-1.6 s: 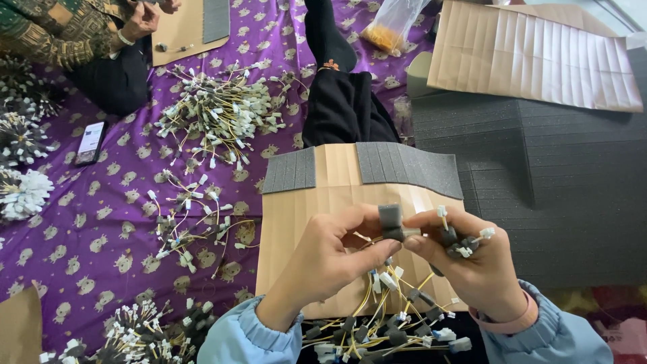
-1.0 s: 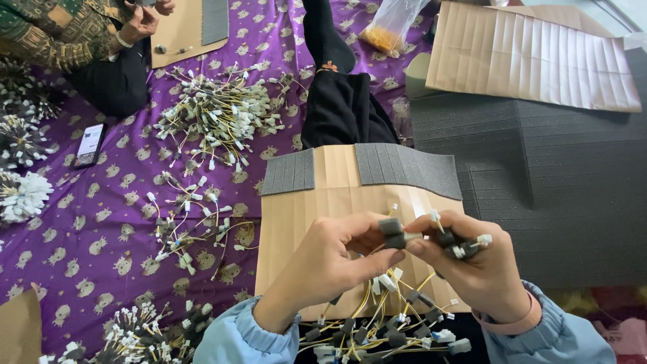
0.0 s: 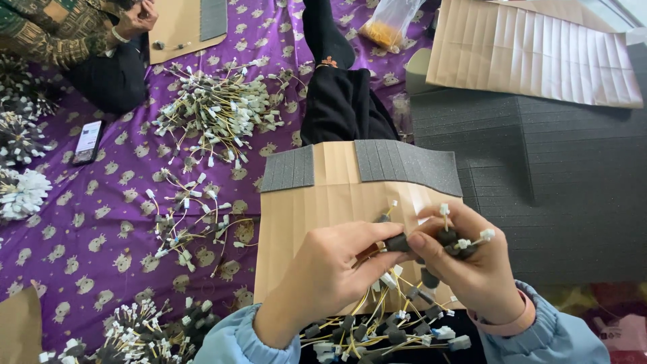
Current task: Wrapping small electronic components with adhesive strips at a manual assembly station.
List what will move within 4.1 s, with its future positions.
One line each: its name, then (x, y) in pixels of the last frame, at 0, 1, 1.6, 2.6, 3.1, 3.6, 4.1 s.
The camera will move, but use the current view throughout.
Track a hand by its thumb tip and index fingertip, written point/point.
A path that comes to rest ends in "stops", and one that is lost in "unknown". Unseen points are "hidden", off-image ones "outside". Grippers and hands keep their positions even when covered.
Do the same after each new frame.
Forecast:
bundle of foam-wrapped yellow wires: (450, 251) (428, 254) (422, 237) (414, 243) (454, 221) (431, 243) (420, 244)
yellow wire with white connectors: (372, 252) (400, 234) hidden hidden hidden hidden hidden
yellow wire with white connectors: hidden hidden hidden (361, 249) (400, 223) (372, 218) (381, 253)
left hand: (399, 261)/(404, 231) (398, 238)/(403, 234) (392, 245)/(392, 199) (362, 264)/(366, 241) (347, 261)/(355, 259) (303, 179)/(305, 183) (336, 212)/(348, 201)
right hand: (415, 242)/(417, 217) (408, 230)/(385, 198) (416, 242)/(401, 243) (378, 257)/(367, 239) (440, 190)/(421, 193) (409, 200)/(405, 214) (398, 220)/(367, 196)

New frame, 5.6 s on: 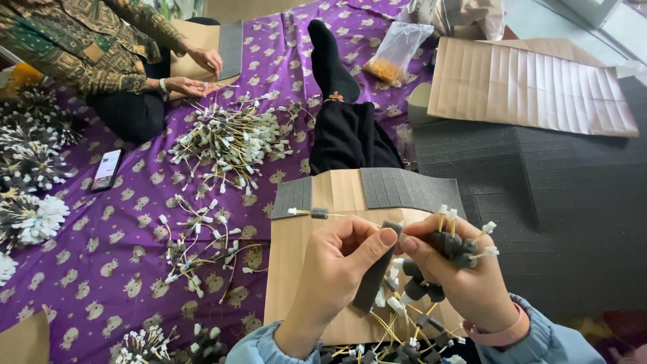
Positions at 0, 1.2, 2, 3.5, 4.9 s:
bundle of foam-wrapped yellow wires: (443, 259) (453, 259) (453, 266) (456, 264) (451, 267)
yellow wire with white connectors: (349, 216) (357, 232) (371, 247) (371, 262) (377, 265)
gray adhesive foam strip: (376, 268) (391, 220) (389, 228) (394, 247) (399, 260)
left hand: (391, 237)/(389, 249) (374, 261)/(358, 243) (380, 242)/(387, 234) (403, 272)/(410, 254) (396, 275)/(389, 263)
right hand: (410, 246)/(410, 235) (408, 259)/(414, 245) (408, 263)/(409, 242) (414, 264)/(414, 250) (409, 264)/(402, 259)

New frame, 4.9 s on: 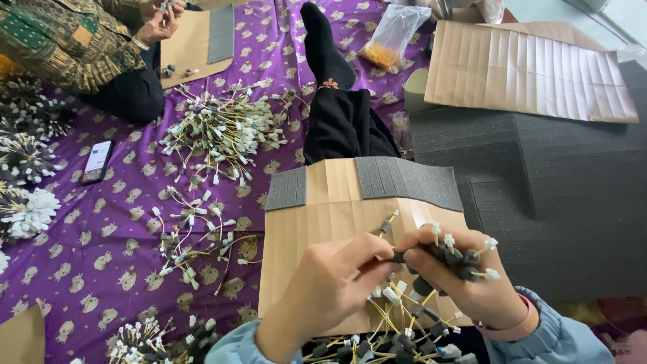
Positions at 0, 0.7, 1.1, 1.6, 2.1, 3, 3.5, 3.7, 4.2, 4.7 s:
bundle of foam-wrapped yellow wires: (452, 263) (437, 264) (472, 238) (421, 270) (427, 259) (440, 260) (445, 245) (437, 249) stops
yellow wire with white connectors: (376, 261) (401, 245) hidden hidden hidden hidden hidden hidden hidden hidden
yellow wire with blue-white connector: hidden hidden (381, 248) (370, 225) (368, 227) (378, 211) (382, 192) (359, 214) (366, 216) (365, 212)
gray adhesive foam strip: hidden hidden hidden (298, 190) (299, 188) (359, 211) (305, 214) (370, 254) (380, 264) (374, 264)
left hand: (395, 271)/(388, 259) (408, 243)/(411, 205) (375, 264)/(368, 271) (371, 242)/(374, 249) (305, 208)/(303, 204) (384, 263)/(370, 244) (289, 202)/(299, 209) (373, 225)/(374, 237) (389, 233)/(387, 244) (388, 226)/(386, 245)
right hand: (408, 260)/(401, 254) (409, 239)/(390, 217) (452, 222)/(432, 207) (389, 269)/(377, 253) (397, 236)/(394, 240) (423, 228)/(383, 209) (429, 213)/(423, 212) (415, 218)/(416, 223) (414, 221)/(414, 229) (406, 228)/(407, 229)

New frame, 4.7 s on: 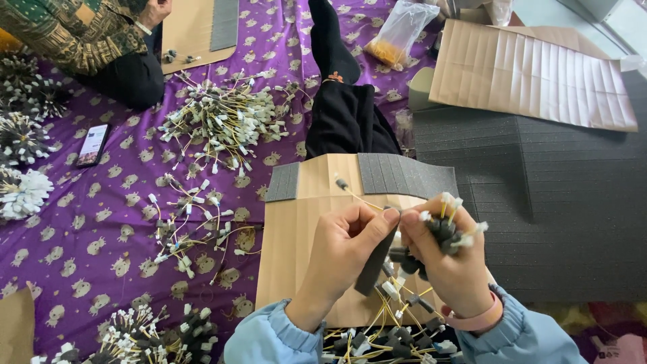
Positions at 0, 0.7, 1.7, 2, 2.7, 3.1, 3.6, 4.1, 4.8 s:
bundle of foam-wrapped yellow wires: (435, 243) (429, 246) (415, 219) (416, 199) (414, 192) (410, 191) (409, 188) (419, 201) (421, 204)
yellow wire with blue-white connector: (368, 202) (348, 212) (365, 209) (366, 207) (348, 192) (346, 191) (349, 194) (354, 192) (354, 207)
gray adhesive foam strip: (377, 253) (380, 223) (364, 180) (373, 183) (349, 156) (350, 159) (358, 168) (370, 173) (385, 181)
left hand: (391, 217)/(388, 235) (386, 229)/(378, 222) (373, 190)/(374, 201) (384, 208)/(386, 187) (369, 188)/(373, 182) (368, 188)/(372, 172) (369, 190)/(375, 170) (378, 195)/(371, 174) (330, 226)/(331, 215)
right hand: (408, 219)/(409, 221) (404, 220)/(401, 228) (389, 192)/(391, 205) (392, 183)/(390, 187) (388, 201)/(379, 185) (383, 195)/(379, 185) (381, 191)/(379, 186) (389, 203)/(389, 194) (394, 195)/(390, 194)

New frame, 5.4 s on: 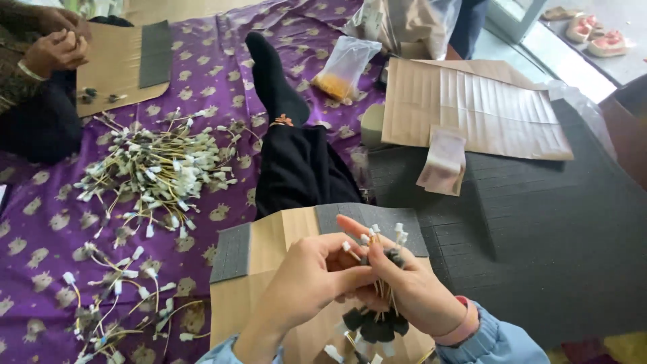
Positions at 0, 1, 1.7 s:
bundle of foam-wrapped yellow wires: (382, 288) (317, 285) (355, 271)
folded banknotes: (443, 162) (456, 164) (448, 173)
left hand: (373, 273)/(373, 264) (313, 289)/(317, 289) (381, 261)/(365, 216)
right hand: (370, 246)/(342, 224) (457, 159)/(488, 155) (450, 180)/(442, 177)

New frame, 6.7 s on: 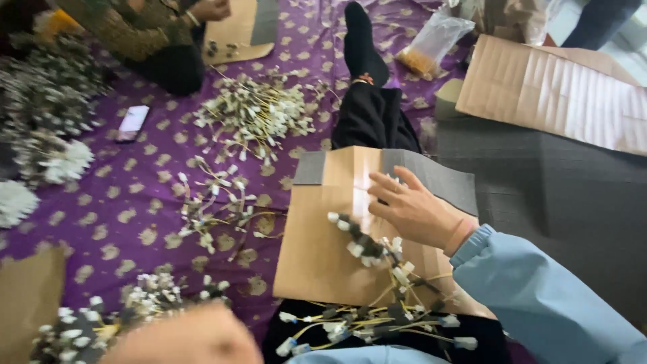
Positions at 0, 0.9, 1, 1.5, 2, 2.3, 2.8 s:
bundle of foam-wrapped yellow wires: (362, 241) (451, 189) (498, 180) (466, 242) (445, 219) (407, 198) (406, 198)
yellow wire with blue-white connector: hidden hidden (396, 252) (415, 222) (373, 202) (356, 169) (359, 168)
gray adhesive foam strip: hidden hidden (320, 158) (320, 158) (320, 158) (320, 158) (303, 157)
left hand: outside (400, 232)/(396, 222) (396, 244)/(407, 243) (372, 220)/(379, 208) (322, 184)/(320, 171) (324, 180)/(319, 173) (289, 159)/(290, 162)
right hand: (393, 216)/(374, 207) (440, 171)/(416, 175) (480, 148)/(455, 146) (432, 213)/(410, 219) (416, 197)/(406, 198) (389, 172)/(378, 171) (386, 178)/(376, 176)

